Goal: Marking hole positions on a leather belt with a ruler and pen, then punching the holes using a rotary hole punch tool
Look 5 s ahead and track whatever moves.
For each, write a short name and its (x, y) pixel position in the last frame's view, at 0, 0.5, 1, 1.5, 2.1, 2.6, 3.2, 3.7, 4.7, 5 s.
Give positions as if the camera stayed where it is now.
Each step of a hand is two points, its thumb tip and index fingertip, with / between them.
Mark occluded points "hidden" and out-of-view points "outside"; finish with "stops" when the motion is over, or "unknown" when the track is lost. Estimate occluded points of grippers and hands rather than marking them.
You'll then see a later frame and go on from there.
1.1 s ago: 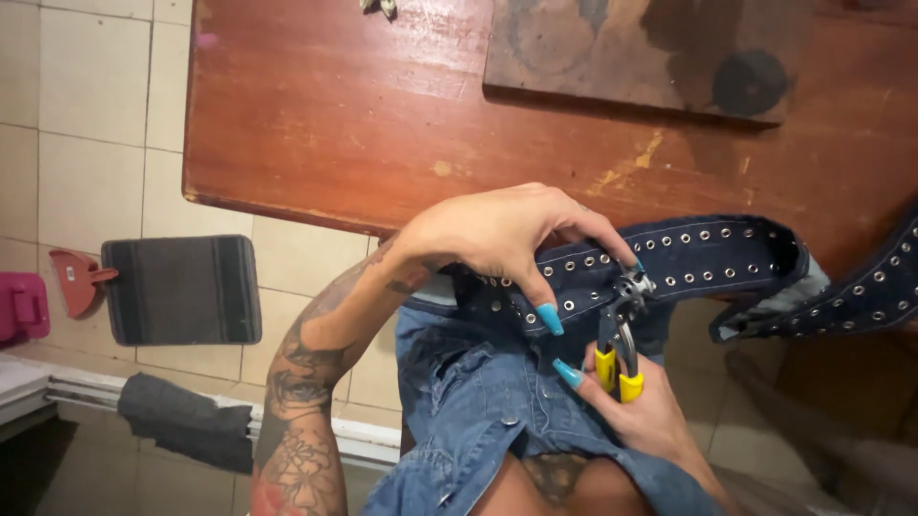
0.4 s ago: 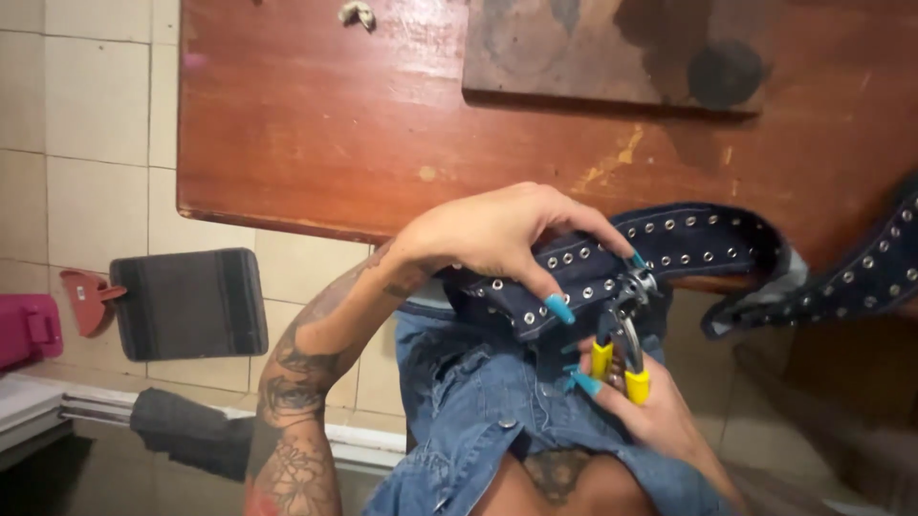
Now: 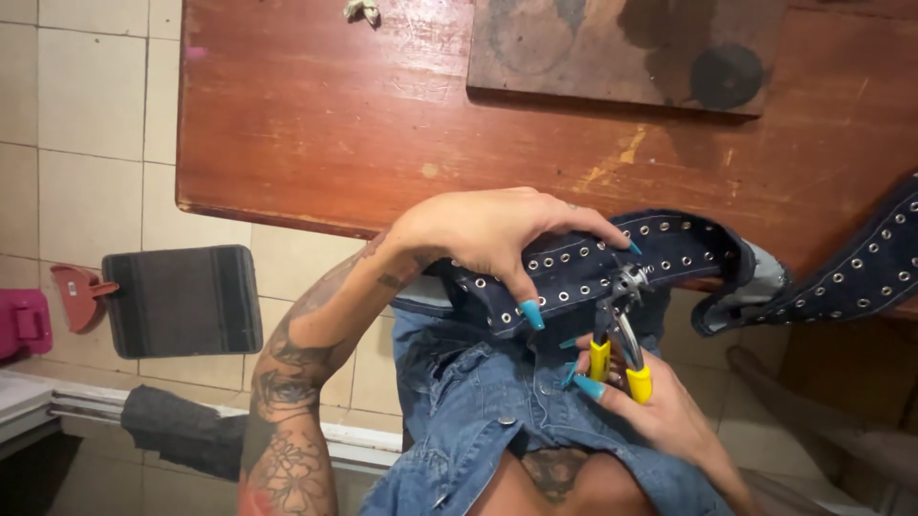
dark denim belt with metal eyelets: (674, 248) (663, 250) (663, 249) (662, 261) (662, 281) (646, 280) (641, 290) (644, 288) (638, 283) (637, 282)
yellow-handled rotary hole punch: (620, 331) (611, 322) (611, 323) (605, 335) (603, 360) (615, 351) (608, 350) (611, 347) stops
left hand: (529, 314)/(626, 241) (519, 310)/(615, 245) (520, 312)/(615, 243) (573, 308)/(623, 262) (559, 335)/(632, 291) (513, 331)/(622, 265) (559, 333)/(616, 292) (563, 331)/(617, 282) (564, 327)/(609, 276) (564, 325)/(609, 275)
right hand: (590, 383)/(580, 345) (586, 381)/(573, 347) (588, 372)/(570, 357) (563, 372)/(569, 366) (574, 411)/(560, 381) (589, 400)/(575, 375) (585, 396)/(573, 372) (587, 389)/(571, 375) (581, 393)/(575, 383) (574, 394)/(574, 386)

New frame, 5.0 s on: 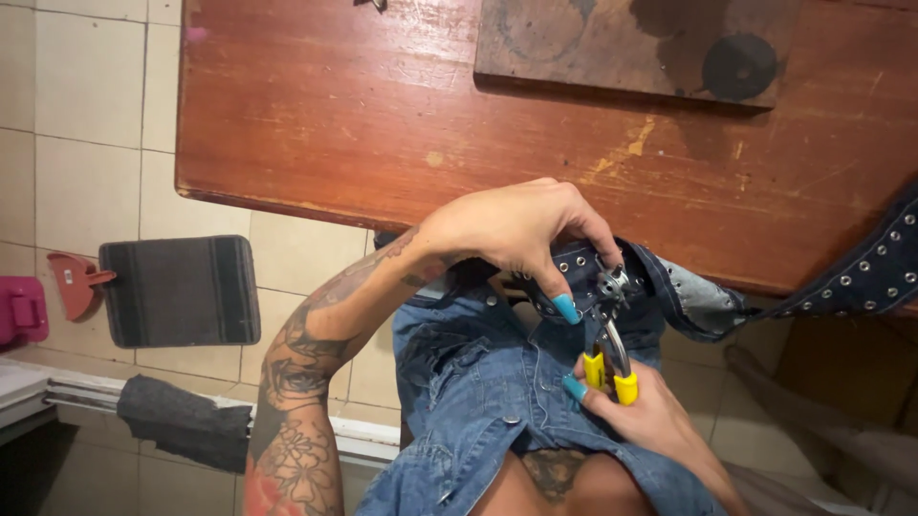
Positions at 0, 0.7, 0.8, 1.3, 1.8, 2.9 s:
dark denim belt with metal eyelets: (644, 274) (657, 291) (665, 292) (666, 282) (664, 274) (659, 277)
yellow-handled rotary hole punch: (608, 337) (604, 352) (617, 348) (628, 349) (634, 349) (621, 342)
left hand: (569, 317)/(616, 267) (572, 329)/(652, 273) (571, 331)/(652, 268) (563, 335)/(638, 260) (568, 323)/(627, 255) (585, 324)/(632, 274)
right hand: (575, 388)/(576, 380) (575, 395)/(572, 376) (591, 398)/(578, 372) (616, 410)/(582, 366) (610, 400)/(593, 381) (600, 398)/(583, 378)

